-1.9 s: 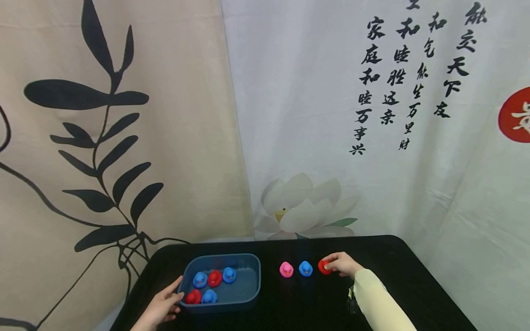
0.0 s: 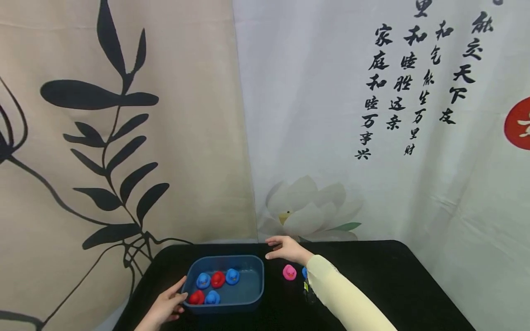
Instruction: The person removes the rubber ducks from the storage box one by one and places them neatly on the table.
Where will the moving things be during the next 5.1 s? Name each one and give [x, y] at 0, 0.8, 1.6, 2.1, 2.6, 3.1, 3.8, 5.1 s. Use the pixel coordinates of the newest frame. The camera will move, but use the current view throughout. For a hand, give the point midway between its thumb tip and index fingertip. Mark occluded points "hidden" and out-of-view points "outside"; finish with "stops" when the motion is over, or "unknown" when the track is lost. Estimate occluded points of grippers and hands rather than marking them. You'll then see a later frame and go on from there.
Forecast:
blue rubber duck: [233, 277] [233, 277] [233, 277] [233, 277] [233, 277] [233, 277] [237, 261] [262, 252]
right hand: [261, 248] [231, 258] [226, 268] [227, 272] [227, 273] [226, 272] [230, 259] [256, 248]

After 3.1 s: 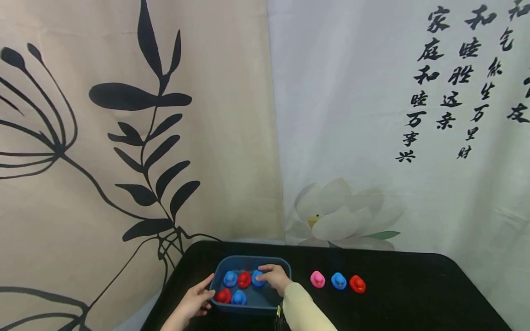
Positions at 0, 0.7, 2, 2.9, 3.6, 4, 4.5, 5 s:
blue rubber duck: [258, 279] [264, 264] [290, 257] [332, 249] [367, 255] [378, 265] [384, 275] [384, 278]
right hand: [252, 273] [256, 260] [283, 252] [326, 244] [359, 249] [369, 259] [375, 269] [376, 272]

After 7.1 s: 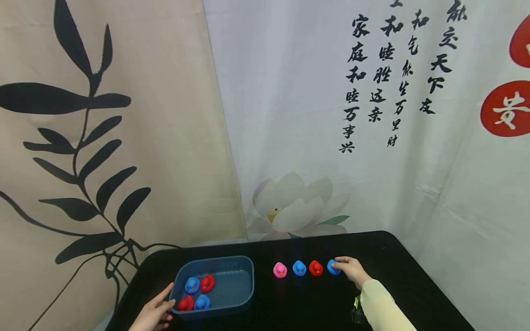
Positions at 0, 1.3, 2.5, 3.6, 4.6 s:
right hand: [329, 261] [258, 245] [214, 274] [200, 291] [194, 303]

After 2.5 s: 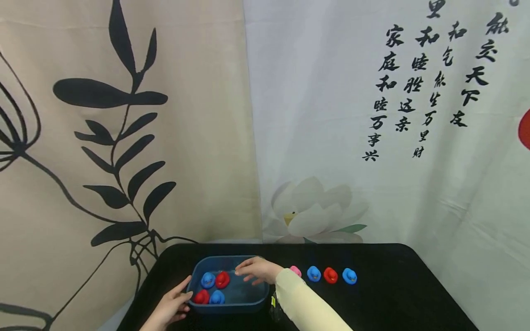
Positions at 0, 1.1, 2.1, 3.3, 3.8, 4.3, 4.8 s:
blue rubber duck: [217, 298] [217, 298] [216, 298] [223, 288] [236, 284] [250, 279] [272, 277]
right hand: [232, 271] [218, 287] [211, 297] [218, 284] [230, 281] [246, 276] [268, 273]

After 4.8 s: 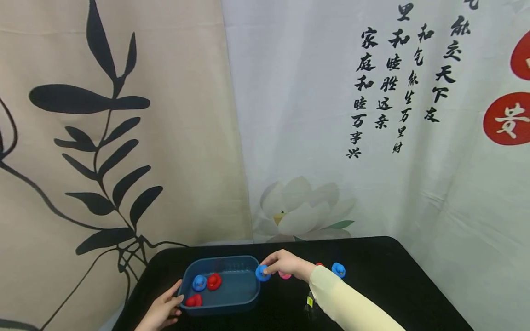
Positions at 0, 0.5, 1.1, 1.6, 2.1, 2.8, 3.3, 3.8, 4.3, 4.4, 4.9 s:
blue rubber duck: [263, 272] [280, 275] [288, 283] [291, 288] [287, 293] stops
right hand: [257, 268] [274, 270] [283, 278] [286, 285] [283, 288] [285, 291] [284, 291] [283, 290] [276, 277] [273, 275] [244, 270]

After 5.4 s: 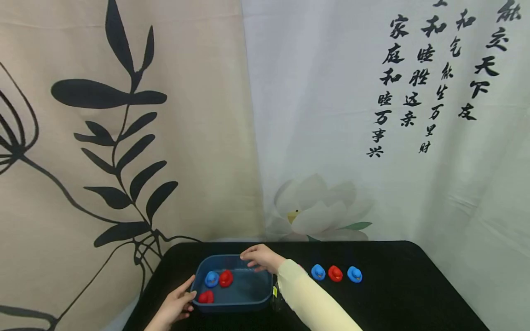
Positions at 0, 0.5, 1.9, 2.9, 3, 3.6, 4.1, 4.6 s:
red rubber duck: [225, 279] [225, 279] [224, 278] [235, 271] [235, 270] [254, 263] [271, 260] [291, 263]
right hand: [236, 257] [226, 260] [218, 276] [228, 267] [228, 266] [247, 260] [264, 255] [284, 258]

